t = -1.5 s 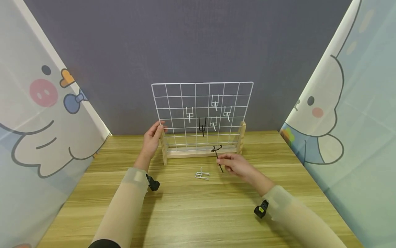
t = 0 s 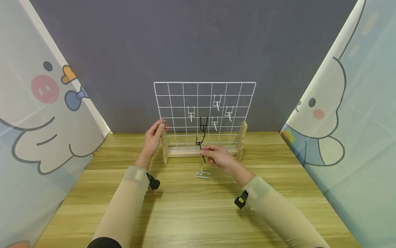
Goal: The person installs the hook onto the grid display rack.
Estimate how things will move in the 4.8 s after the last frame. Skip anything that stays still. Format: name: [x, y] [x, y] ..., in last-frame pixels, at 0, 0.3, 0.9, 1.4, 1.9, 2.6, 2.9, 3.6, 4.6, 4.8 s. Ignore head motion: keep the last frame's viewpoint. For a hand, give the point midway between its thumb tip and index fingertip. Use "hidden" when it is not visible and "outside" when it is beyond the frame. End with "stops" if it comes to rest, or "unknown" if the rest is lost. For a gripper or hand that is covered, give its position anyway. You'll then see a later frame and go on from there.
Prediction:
black metal hook: [200, 145] [197, 142] [192, 139] [190, 136] stops
right hand: [199, 153] [196, 151] [190, 146] [188, 143] [187, 141] stops

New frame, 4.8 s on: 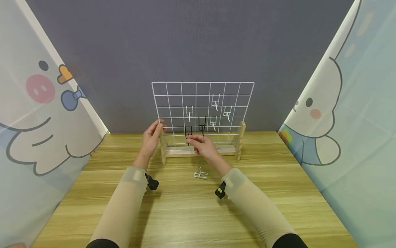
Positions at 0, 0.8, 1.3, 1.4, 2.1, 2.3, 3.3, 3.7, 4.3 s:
right hand: [185, 140] [193, 144] [205, 158] [207, 161] [216, 169] [213, 169] [198, 171] [200, 172] [203, 172]

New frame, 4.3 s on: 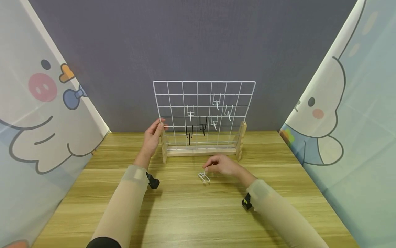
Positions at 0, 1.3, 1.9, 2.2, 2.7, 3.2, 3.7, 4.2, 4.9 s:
right hand: [204, 172] [205, 175] [204, 177] [204, 178] [205, 175] [206, 176] [208, 175] [209, 179] [209, 180]

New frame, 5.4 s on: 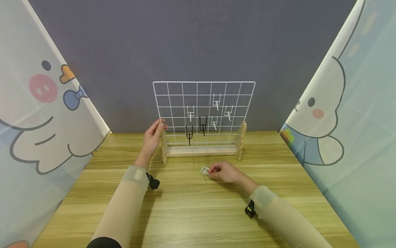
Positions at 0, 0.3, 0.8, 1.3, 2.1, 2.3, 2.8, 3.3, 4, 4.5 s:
white metal hook: [205, 171] [204, 170] [210, 161] [221, 153] [226, 140] [226, 138] [225, 132] stops
right hand: [209, 179] [208, 178] [211, 169] [220, 160] [226, 145] [225, 142] [224, 137] stops

